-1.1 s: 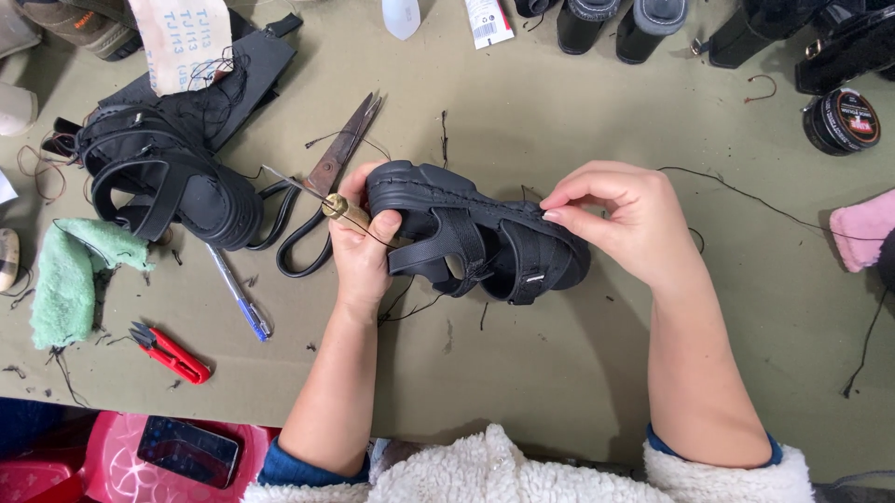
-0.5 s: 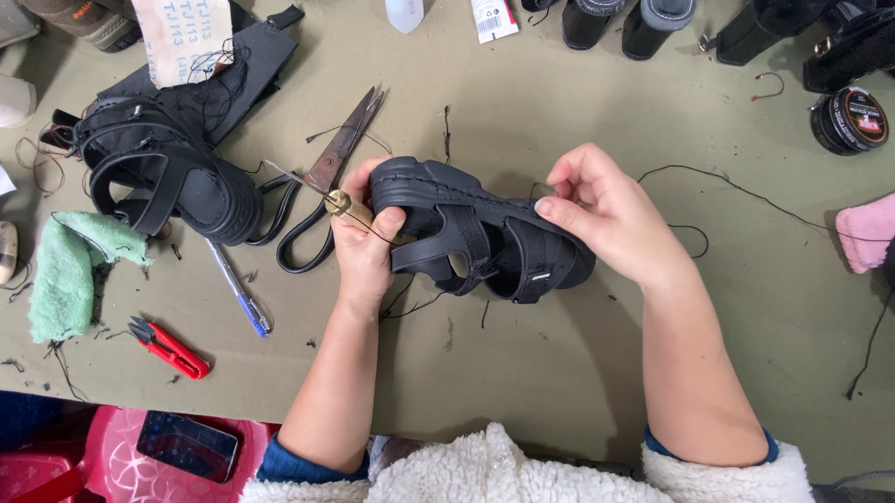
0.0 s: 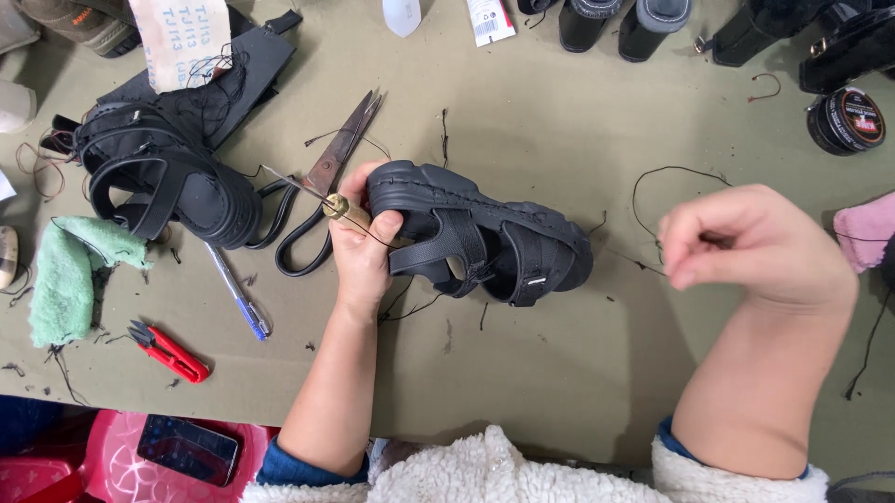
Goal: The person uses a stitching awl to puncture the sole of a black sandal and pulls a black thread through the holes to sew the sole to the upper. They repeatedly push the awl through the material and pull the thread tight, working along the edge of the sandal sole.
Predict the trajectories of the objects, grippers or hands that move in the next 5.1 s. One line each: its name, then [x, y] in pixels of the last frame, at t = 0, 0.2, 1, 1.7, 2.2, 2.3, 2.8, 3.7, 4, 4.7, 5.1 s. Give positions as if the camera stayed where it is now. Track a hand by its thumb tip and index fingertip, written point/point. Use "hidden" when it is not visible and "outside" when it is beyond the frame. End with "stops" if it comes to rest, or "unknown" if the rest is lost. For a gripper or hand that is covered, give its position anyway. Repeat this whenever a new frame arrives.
black strapped sandal: [478, 235] [480, 235] [478, 221] [471, 240] [469, 239] [469, 240] [460, 259] [465, 239] [471, 226] [468, 284] [451, 292]
wooden-handled stitching awl: [337, 208] [336, 208] [405, 323] [389, 372] [354, 375] [377, 342] [405, 429] [484, 399] [471, 398] [366, 298] [371, 313]
long black thread: [657, 172] [651, 179] [643, 191] stops
left hand: [396, 213]/[388, 168] [396, 215]/[388, 168] [436, 296]/[435, 273] [444, 341]/[446, 342] [411, 349]/[416, 359] [420, 328]/[425, 331] [470, 396]/[471, 397] [504, 363]/[495, 374] [505, 366]/[503, 368] [401, 283]/[397, 248] [404, 294]/[403, 262]
right hand: [661, 273]/[679, 277] [678, 257]/[665, 271] [494, 269]/[570, 176] [496, 266]/[525, 195] [517, 263]/[528, 207] [517, 268]/[527, 212] [504, 275]/[507, 225] [500, 247]/[522, 207] [506, 239]/[535, 202] [515, 282]/[511, 256] [520, 287]/[510, 278]

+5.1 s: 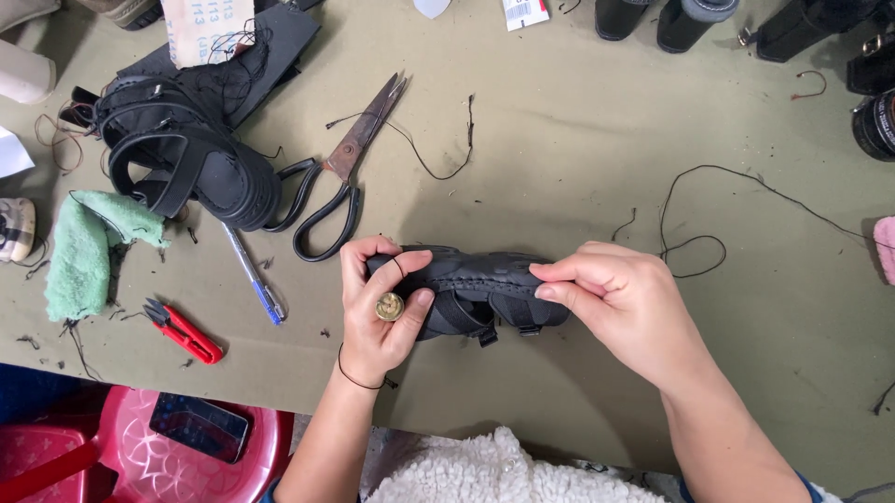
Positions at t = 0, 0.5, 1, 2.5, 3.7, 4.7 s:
black strapped sandal: [473, 288] [472, 289] [472, 292] [472, 287] [482, 280] [505, 261]
wooden-handled stitching awl: [389, 306] [385, 300] [390, 306] [384, 301] [376, 286] [165, 299]
long black thread: [670, 190] [670, 190] [671, 191] [670, 193] [680, 200] [701, 202]
left hand: [424, 288]/[423, 255] [420, 285]/[420, 250] [426, 290]/[425, 251] [421, 284]/[417, 246] [414, 273]/[412, 239] [248, 324]/[282, 285]
right hand: [544, 286]/[534, 277] [553, 286]/[551, 275] [547, 280]/[537, 313] [569, 284]/[584, 293] [692, 245]/[692, 237] [560, 265]/[551, 228]

